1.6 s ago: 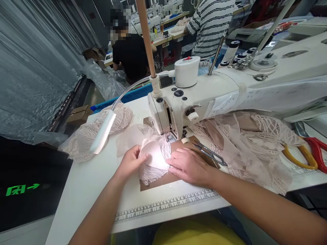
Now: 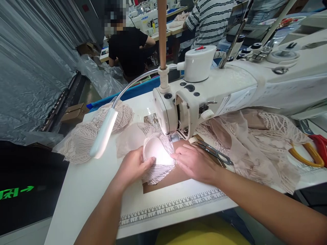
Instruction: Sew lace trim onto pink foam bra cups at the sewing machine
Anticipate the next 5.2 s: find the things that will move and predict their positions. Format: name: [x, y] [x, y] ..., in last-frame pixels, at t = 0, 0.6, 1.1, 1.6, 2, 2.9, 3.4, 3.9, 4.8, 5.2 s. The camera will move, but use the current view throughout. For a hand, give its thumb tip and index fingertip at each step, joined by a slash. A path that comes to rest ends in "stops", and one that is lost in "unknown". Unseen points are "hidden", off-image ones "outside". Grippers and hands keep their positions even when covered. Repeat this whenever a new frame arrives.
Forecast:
pink foam bra cup with lace: [158, 157] [159, 160] [161, 161] [163, 162] [162, 158] [158, 149] [156, 149] [155, 150] [154, 149] [157, 145]
left hand: [153, 157]/[149, 157] [169, 156]/[173, 149] [169, 154]/[174, 147] [168, 152]/[172, 145] [167, 150]/[171, 142] [156, 147]/[152, 155] [154, 162]/[156, 166] [153, 157]/[151, 156] [141, 185]/[141, 189] [167, 155]/[171, 148]
right hand: [179, 157]/[174, 158] [178, 159]/[174, 161] [180, 149]/[172, 146] [180, 149]/[172, 146] [180, 149]/[173, 148] [181, 156]/[172, 157] stops

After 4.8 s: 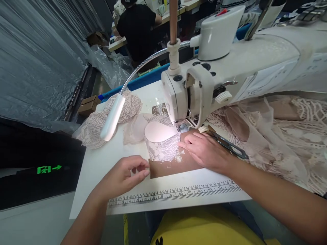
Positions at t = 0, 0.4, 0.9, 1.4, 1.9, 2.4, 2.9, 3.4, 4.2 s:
pink foam bra cup with lace: [162, 138] [165, 135] [162, 133] [162, 131] [161, 130] [162, 131] [162, 131] [161, 131] [162, 128]
left hand: [148, 170]/[148, 174] [175, 144]/[179, 138] [177, 147]/[181, 138] [176, 147]/[180, 138] [176, 145]/[180, 136] [173, 151]/[179, 144] [174, 154]/[180, 149] [174, 156]/[181, 150] [175, 142]/[180, 137]
right hand: [190, 146]/[179, 146] [190, 147]/[179, 146] [189, 144]/[181, 144] [190, 148]/[181, 147] [190, 142]/[183, 142] [190, 151]/[180, 151] [189, 155]/[180, 154] [191, 150]/[182, 150] [190, 152]/[183, 153]

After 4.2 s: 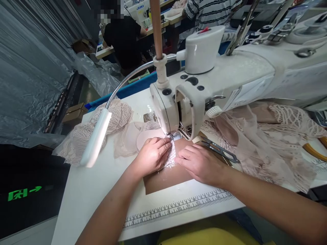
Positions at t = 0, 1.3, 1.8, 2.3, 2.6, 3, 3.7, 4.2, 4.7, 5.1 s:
pink foam bra cup with lace: [154, 137] [151, 133] [149, 132] [149, 131] [149, 131] [151, 138] [158, 148] [152, 153] [163, 156] [163, 150]
left hand: [170, 152]/[174, 146] [165, 148]/[172, 142] [165, 147]/[170, 139] [166, 147]/[170, 139] [167, 147]/[170, 138] [169, 153]/[164, 140] [166, 160]/[163, 166] [160, 153]/[157, 160] [169, 170]/[169, 160] [174, 163]/[174, 149]
right hand: [185, 162]/[178, 163] [187, 146]/[175, 143] [184, 147]/[175, 145] [185, 148]/[175, 145] [185, 148]/[174, 145] [185, 147]/[174, 143] [183, 149]/[175, 145] [169, 155]/[167, 152] [193, 173]/[187, 174] [188, 170]/[183, 165]

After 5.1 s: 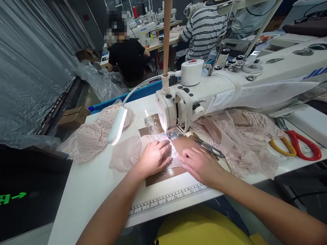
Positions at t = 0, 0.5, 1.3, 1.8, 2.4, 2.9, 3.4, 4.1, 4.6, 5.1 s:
pink foam bra cup with lace: [162, 147] [159, 144] [155, 138] [152, 134] [144, 139] [176, 172] [174, 179] [173, 184] [173, 185] [173, 187]
metal thread snips: [209, 148] [209, 148] [209, 148] [209, 148] [200, 144] [201, 146] [197, 156] [185, 159] [182, 157] [181, 160]
left hand: [171, 157]/[171, 147] [171, 154]/[171, 144] [162, 150]/[168, 145] [158, 147]/[165, 140] [156, 147]/[160, 146] [171, 167]/[171, 152] [174, 158]/[170, 158] [174, 162]/[176, 160] [175, 165]/[176, 163] [175, 165]/[176, 164]
right hand: [184, 163]/[180, 160] [182, 157]/[178, 156] [181, 152]/[176, 150] [177, 147]/[170, 144] [211, 148]/[201, 143] [206, 148]/[202, 147] [194, 157]/[182, 151] [180, 161]/[176, 159] [178, 159]/[175, 160] [177, 161]/[175, 162]

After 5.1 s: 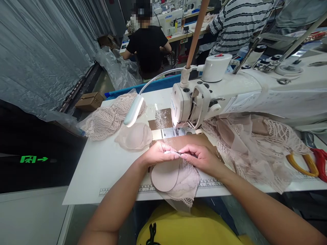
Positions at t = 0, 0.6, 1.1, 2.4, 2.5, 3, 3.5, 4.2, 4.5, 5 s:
pink foam bra cup with lace: [174, 176] [180, 173] [175, 179] [171, 176] [187, 174] [209, 181] stops
pink foam bra cup with lace: [134, 137] [134, 137] [134, 137] [145, 142] [146, 150] [156, 162] [156, 165] [160, 164] [160, 164] [161, 168]
metal thread snips: [186, 154] [194, 153] [194, 163] [167, 180] [180, 172] [179, 149] [179, 150] [176, 139] [174, 143] [172, 146]
left hand: [179, 157]/[180, 158] [158, 155]/[159, 151] [171, 158]/[168, 158] [149, 138]/[149, 129] [151, 139]/[150, 136] [163, 143]/[162, 144] [155, 147]/[153, 149] [167, 148]/[167, 149] [167, 145]/[166, 148] [171, 150]/[163, 154]
right hand: [182, 155]/[179, 155] [187, 155]/[187, 157] [188, 166]/[188, 167] [176, 173]/[175, 177] [185, 169]/[183, 173] [172, 151]/[171, 147] [171, 150]/[178, 155] [173, 140]/[168, 138] [172, 145]/[168, 142] [169, 148]/[169, 148]

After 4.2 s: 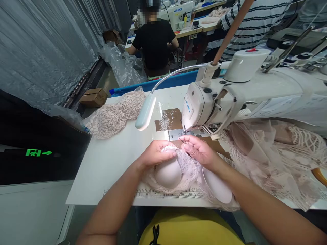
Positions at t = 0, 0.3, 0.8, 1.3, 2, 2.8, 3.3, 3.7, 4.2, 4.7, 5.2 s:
pink foam bra cup with lace: [170, 170] [170, 169] [171, 172] [173, 175] [183, 165] [189, 157] [187, 150] [187, 147] [186, 146] [187, 145] [183, 142]
metal thread snips: [188, 144] [186, 148] [183, 151] [187, 152] [197, 162] [192, 154] [190, 151] [191, 151] [191, 152] [195, 153] [193, 156]
left hand: [178, 153]/[176, 153] [177, 150]/[175, 152] [181, 155]/[172, 159] [178, 155]/[176, 156] [175, 138]/[171, 140] [185, 152]/[186, 141] [182, 148]/[185, 136] [180, 146]/[185, 138] [183, 148]/[186, 138] [186, 150]/[188, 144] [165, 133]/[160, 134]
right hand: [184, 144]/[178, 142] [183, 150]/[177, 145] [179, 153]/[178, 152] [179, 155]/[187, 154] [198, 163]/[199, 168] [196, 153]/[188, 148] [197, 150]/[189, 146] [197, 151]/[188, 145] [197, 151]/[188, 147] [200, 150]/[197, 154] [202, 156]/[192, 154]

